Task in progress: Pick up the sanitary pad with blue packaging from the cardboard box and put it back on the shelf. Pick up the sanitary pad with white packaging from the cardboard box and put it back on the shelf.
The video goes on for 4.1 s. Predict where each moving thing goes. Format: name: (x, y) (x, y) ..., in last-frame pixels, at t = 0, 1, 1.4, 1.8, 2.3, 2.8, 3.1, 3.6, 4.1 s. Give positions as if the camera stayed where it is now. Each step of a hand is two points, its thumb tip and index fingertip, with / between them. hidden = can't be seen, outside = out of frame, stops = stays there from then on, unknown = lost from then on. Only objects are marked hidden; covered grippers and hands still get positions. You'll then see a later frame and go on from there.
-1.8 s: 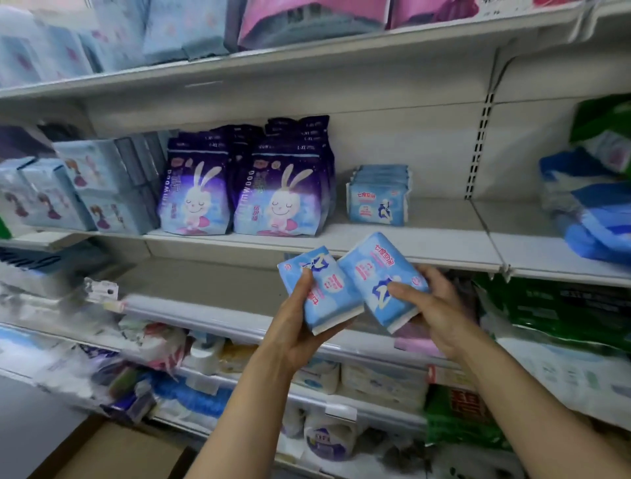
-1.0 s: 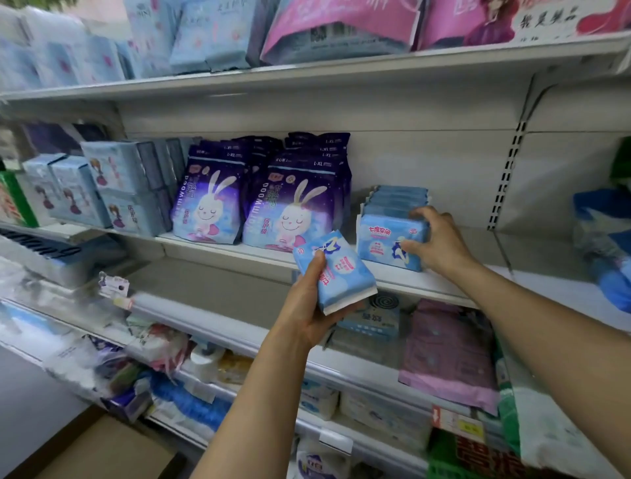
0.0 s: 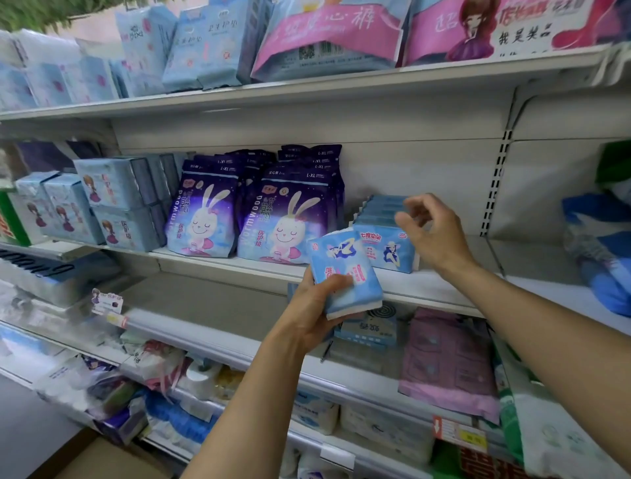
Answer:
blue sanitary pad pack: (344, 274) (380, 254) stops
left hand: (354, 282)/(345, 264) (353, 252)/(341, 238) (334, 246)/(322, 236) (326, 283)/(333, 279) (401, 412)/(412, 416) outside outside outside outside
right hand: (398, 215)/(403, 206) (391, 270)/(413, 258) (396, 270)/(425, 256) (429, 286)/(439, 282) (519, 457)/(512, 460) outside unknown

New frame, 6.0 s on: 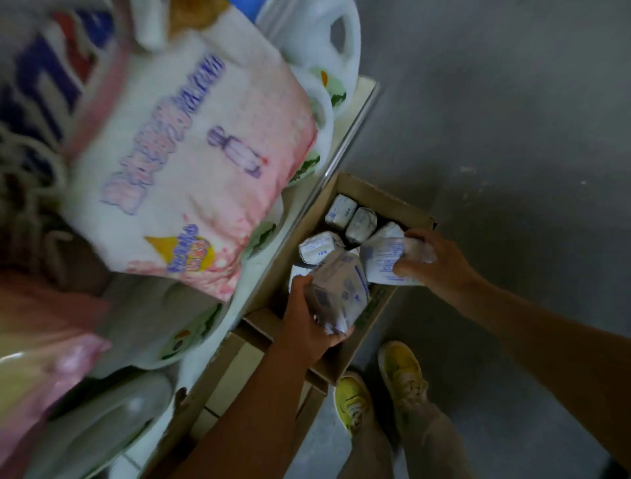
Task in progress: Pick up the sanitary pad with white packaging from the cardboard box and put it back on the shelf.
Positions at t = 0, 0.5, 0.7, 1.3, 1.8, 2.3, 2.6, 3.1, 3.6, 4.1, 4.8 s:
white sanitary pad pack: (337, 290) (330, 350) outside hidden hidden hidden hidden hidden hidden hidden hidden
white sanitary pad pack: (396, 261) (466, 281) hidden hidden hidden hidden hidden hidden hidden hidden hidden
left hand: (318, 277)/(336, 277) (307, 348)/(342, 311) unknown
right hand: (391, 267)/(402, 237) (463, 292)/(461, 232) unknown

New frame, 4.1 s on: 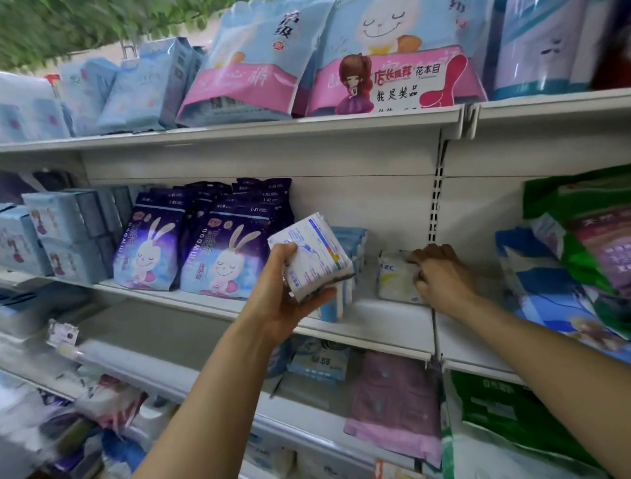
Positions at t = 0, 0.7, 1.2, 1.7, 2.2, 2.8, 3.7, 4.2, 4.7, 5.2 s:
white sanitary pad pack: (311, 257) (317, 228) (322, 243) (339, 283) (357, 272) (403, 299) (382, 256) (380, 265) stops
white sanitary pad pack: (402, 278) (387, 250) (386, 242) stops
left hand: (300, 248)/(317, 252) (305, 216)/(318, 227) (307, 228)/(325, 239) (307, 245)/(349, 274) (306, 261)/(345, 280) (357, 296)/(360, 298) (392, 278)/(391, 265) (373, 286)/(378, 281) (397, 461)/(407, 445) outside
right hand: (422, 276)/(409, 254) (403, 258)/(393, 244) (385, 257)/(383, 212) (357, 291)/(340, 240) (373, 290)/(371, 277) (405, 309)/(408, 282) (388, 266)/(392, 247) (407, 276)/(408, 263) (470, 453)/(456, 443) outside

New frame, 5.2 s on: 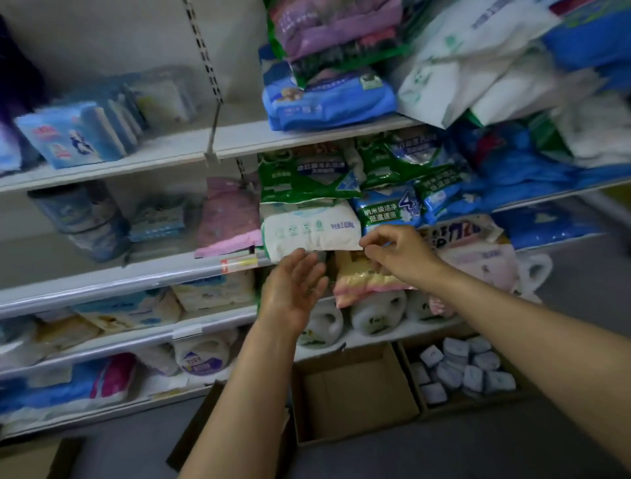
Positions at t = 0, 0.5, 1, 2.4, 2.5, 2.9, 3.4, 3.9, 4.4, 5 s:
white sanitary pad pack: (456, 349) (456, 349) (456, 349) (465, 361) (467, 361) (469, 354) (503, 323) (525, 266) (485, 228) (273, 258)
white sanitary pad pack: (499, 382) (499, 382) (499, 382) (496, 385) (498, 382) (507, 368) (552, 322) (579, 272) (557, 199) (324, 195)
left hand: (300, 255)/(309, 251) (456, 286)/(464, 283) (501, 325)/(508, 324) (456, 367)/(461, 352) (455, 371)/(459, 355) (479, 364)/(458, 349) (519, 320)/(486, 314) (543, 269)/(511, 253) (508, 218)/(467, 215) (282, 245)/(263, 242)
right hand: (365, 247)/(359, 246) (524, 289)/(519, 288) (558, 345)/(555, 347) (490, 385)/(507, 374) (491, 381)/(508, 372) (508, 375)/(517, 360) (563, 320)/(566, 322) (609, 244)/(582, 270) (577, 208)/(553, 198) (317, 186)/(333, 142)

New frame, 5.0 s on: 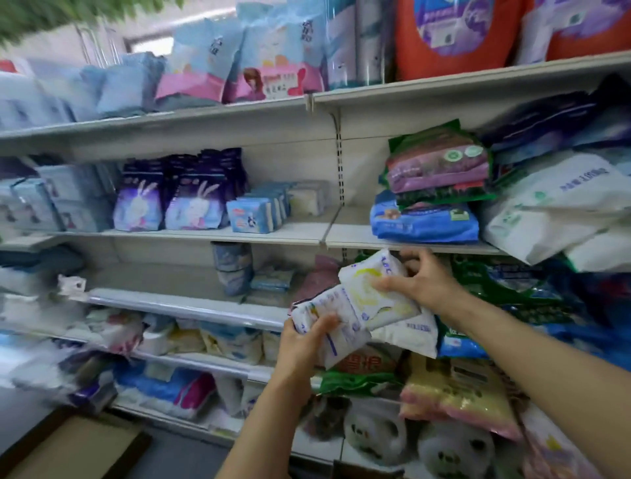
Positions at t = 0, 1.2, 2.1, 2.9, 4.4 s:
white sanitary pad pack: (330, 325) (265, 240) (259, 237) (262, 215) (283, 215)
white sanitary pad pack: (379, 289) (306, 207) (292, 209) hidden (279, 192)
left hand: (337, 317)/(326, 311) (263, 228)/(269, 239) (254, 226)/(264, 236) (219, 215)/(246, 222) (274, 218)/(273, 214)
right hand: (371, 282)/(396, 253) (305, 217)/(314, 193) (294, 207)/(295, 190) (260, 225)/(267, 204) (286, 226)/(300, 210)

